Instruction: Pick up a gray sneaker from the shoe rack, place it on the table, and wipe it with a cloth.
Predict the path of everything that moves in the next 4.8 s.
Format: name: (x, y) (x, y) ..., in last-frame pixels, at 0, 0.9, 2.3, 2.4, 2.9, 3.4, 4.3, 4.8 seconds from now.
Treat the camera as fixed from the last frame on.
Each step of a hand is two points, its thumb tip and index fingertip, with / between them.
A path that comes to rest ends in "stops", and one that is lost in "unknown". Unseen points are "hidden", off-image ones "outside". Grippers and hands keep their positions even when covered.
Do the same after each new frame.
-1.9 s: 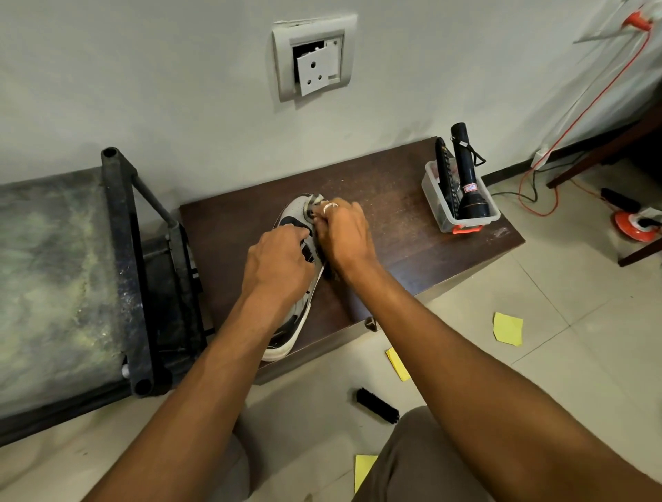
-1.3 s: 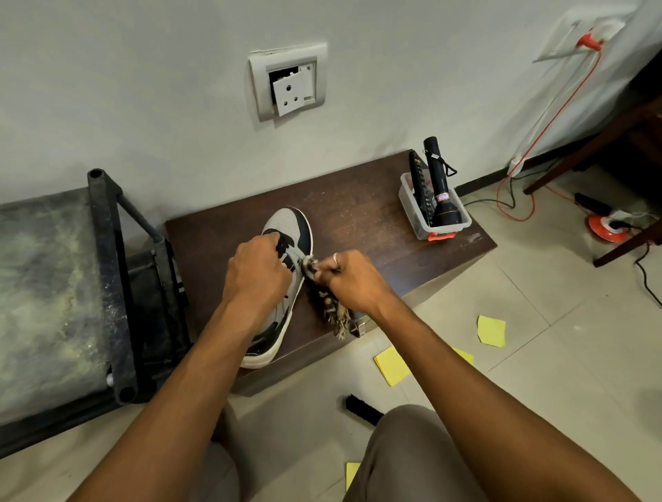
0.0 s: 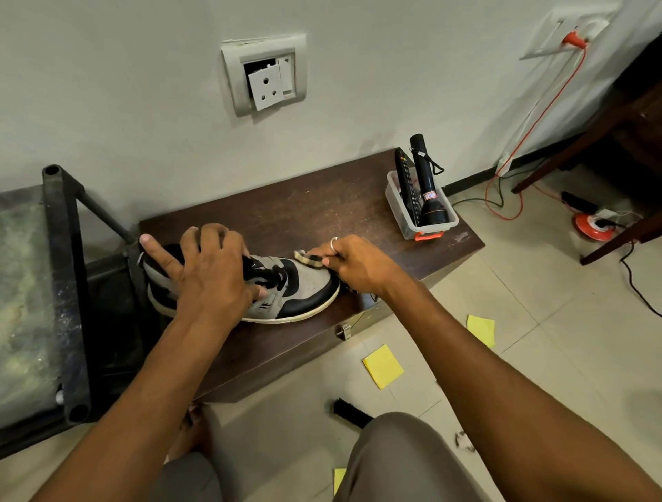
gray and black sneaker: (244, 285) (241, 293) (245, 294) (245, 294) (244, 293) (249, 300) (225, 281) (224, 281)
frayed patterned cloth: (323, 265) (332, 283) (339, 299) (335, 297) (299, 362) (333, 310) (280, 356) (287, 370)
left hand: (270, 293)/(246, 259) (275, 292)/(238, 260) (272, 300)/(240, 264) (273, 300)/(241, 263) (272, 298)/(239, 261) (284, 268)/(244, 265) (234, 264)/(181, 236) (231, 262)/(185, 237)
right hand: (330, 260)/(325, 272) (335, 269)/(329, 261) (339, 282)/(332, 273) (337, 278)/(328, 269) (293, 338)/(280, 333) (331, 293)/(318, 280) (277, 333)/(272, 313) (275, 344)/(270, 327)

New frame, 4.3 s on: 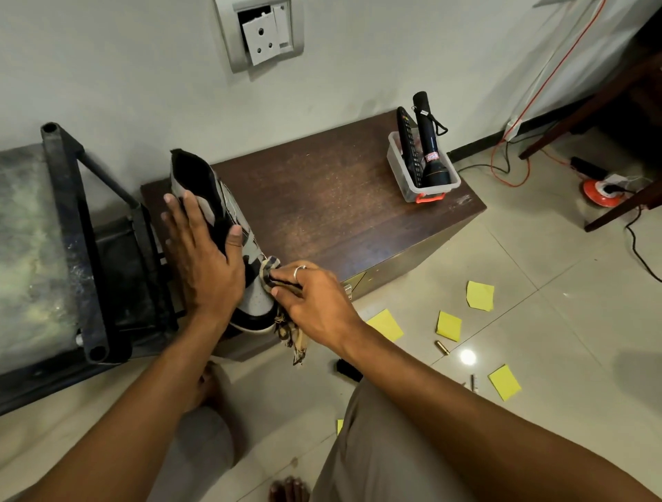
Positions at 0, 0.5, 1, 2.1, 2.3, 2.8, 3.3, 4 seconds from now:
frayed patterned cloth: (283, 311) (290, 324) (274, 298) (258, 280) (253, 281) (266, 282) (266, 279) (247, 238)
left hand: (236, 223)/(183, 196) (233, 222)/(186, 197) (233, 224)/(185, 196) (235, 230)/(186, 194) (235, 232)/(186, 194) (234, 230)/(186, 193) (234, 230)/(188, 193) (221, 232)/(185, 196)
right hand: (280, 289)/(274, 271) (278, 300)/(273, 284) (269, 269)/(263, 263) (262, 269)/(245, 261) (275, 291)/(252, 280) (271, 269)/(254, 257) (270, 259)/(255, 244) (267, 256)/(237, 247)

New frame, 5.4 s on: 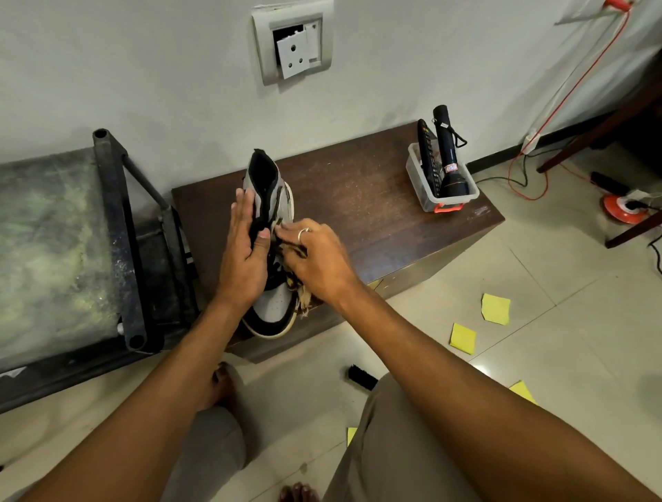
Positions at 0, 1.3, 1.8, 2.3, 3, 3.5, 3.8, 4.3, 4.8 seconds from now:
frayed patterned cloth: (293, 275) (301, 276) (297, 269) (305, 286) (294, 280) (289, 261) (287, 260) (285, 240) (277, 230)
right hand: (288, 249)/(277, 227) (300, 256)/(282, 244) (301, 249)/(278, 244) (302, 263)/(293, 249) (293, 261)/(284, 246) (299, 259)/(287, 258) (287, 244)/(274, 240) (286, 232)/(273, 212) (281, 218)/(271, 193)

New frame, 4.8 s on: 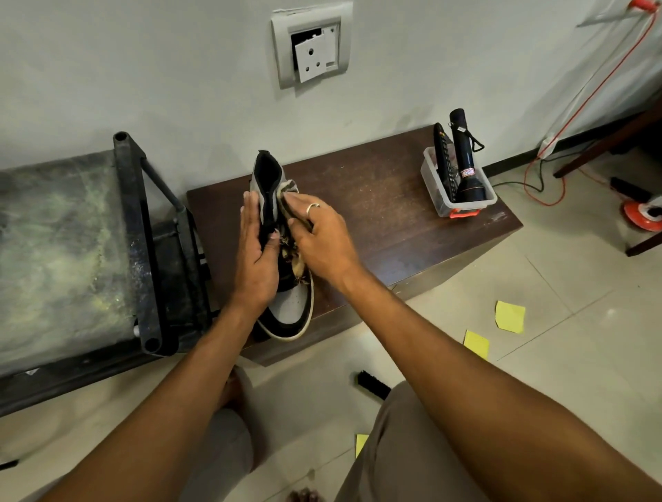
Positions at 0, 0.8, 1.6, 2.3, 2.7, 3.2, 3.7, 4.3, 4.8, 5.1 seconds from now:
frayed patterned cloth: (291, 234) (307, 261) (293, 218) (306, 218) (317, 238) (304, 229) (303, 227) (301, 210) (301, 217) (309, 221)
left hand: (275, 232)/(252, 195) (273, 234)/(251, 195) (274, 235)/(252, 197) (300, 194)/(267, 184) (273, 202)/(258, 196) (273, 209)/(260, 198) stops
right hand: (295, 222)/(285, 196) (307, 236)/(289, 220) (296, 210)/(286, 186) (305, 217)/(299, 191) (325, 237)/(310, 215) (310, 216)/(304, 198) (311, 218)/(297, 199) (310, 215)/(302, 193) (309, 202)/(300, 187) (310, 199)/(297, 191)

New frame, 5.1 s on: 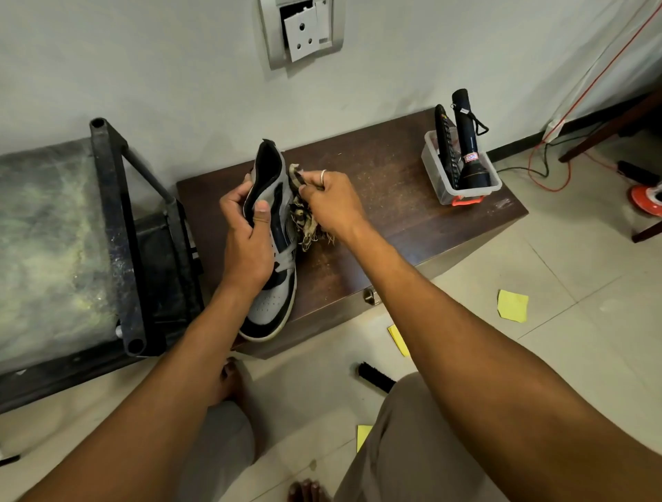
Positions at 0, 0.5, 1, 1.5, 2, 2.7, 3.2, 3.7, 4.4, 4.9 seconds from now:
frayed patterned cloth: (304, 211) (308, 282) (302, 277) (304, 295) (297, 286) (297, 250) (300, 231) (283, 221) (284, 251) (299, 224)
left hand: (261, 200)/(252, 186) (258, 199)/(249, 185) (259, 201)/(251, 186) (257, 198)/(248, 187) (257, 198)/(247, 186) (272, 207)/(253, 187) (267, 207)/(252, 188) (261, 205)/(250, 189) (254, 203)/(249, 188) (272, 204)/(255, 187)
right hand: (304, 188)/(291, 179) (303, 252)/(285, 244) (308, 259)/(282, 256) (303, 270)/(295, 253) (301, 260)/(291, 245) (306, 227)/(295, 211) (306, 211)/(297, 194) (289, 205)/(279, 184) (282, 220)/(277, 202) (300, 203)/(293, 189)

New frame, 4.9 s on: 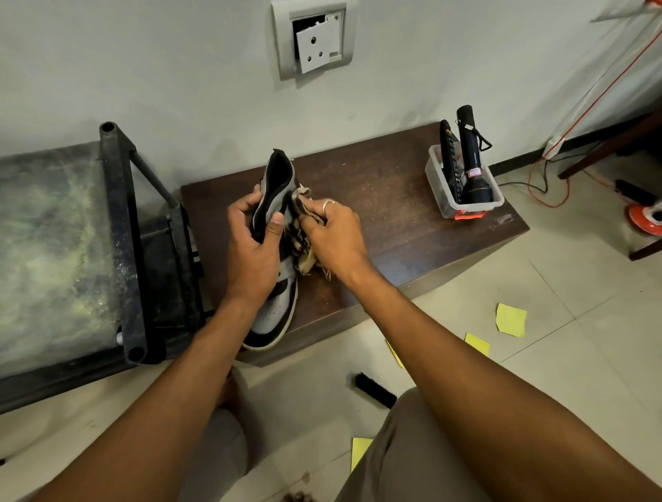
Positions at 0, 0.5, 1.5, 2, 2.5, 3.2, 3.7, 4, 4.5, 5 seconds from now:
gray and black sneaker: (273, 249) (271, 249) (270, 250) (271, 250) (274, 244) (287, 241) (283, 232) (271, 220) (268, 229) (252, 231)
frayed patterned cloth: (303, 234) (293, 234) (295, 201) (296, 232) (326, 257) (350, 241) (349, 229) (357, 253) (345, 280) (319, 285)
left hand: (278, 213)/(261, 196) (269, 213)/(258, 198) (264, 214)/(254, 197) (267, 214)/(256, 198) (279, 206)/(268, 187) (304, 212)/(305, 195) (295, 208)/(309, 188) (277, 204)/(298, 188) (281, 195)/(292, 182) (283, 211)/(231, 187)
right hand: (304, 213)/(298, 198) (292, 217)/(290, 199) (306, 176)/(293, 160) (305, 219)/(296, 200) (334, 224)/(326, 217) (366, 212)/(358, 201) (368, 208)/(362, 188) (370, 214)/(359, 214) (342, 237)/(339, 252) (322, 248)/(310, 235)

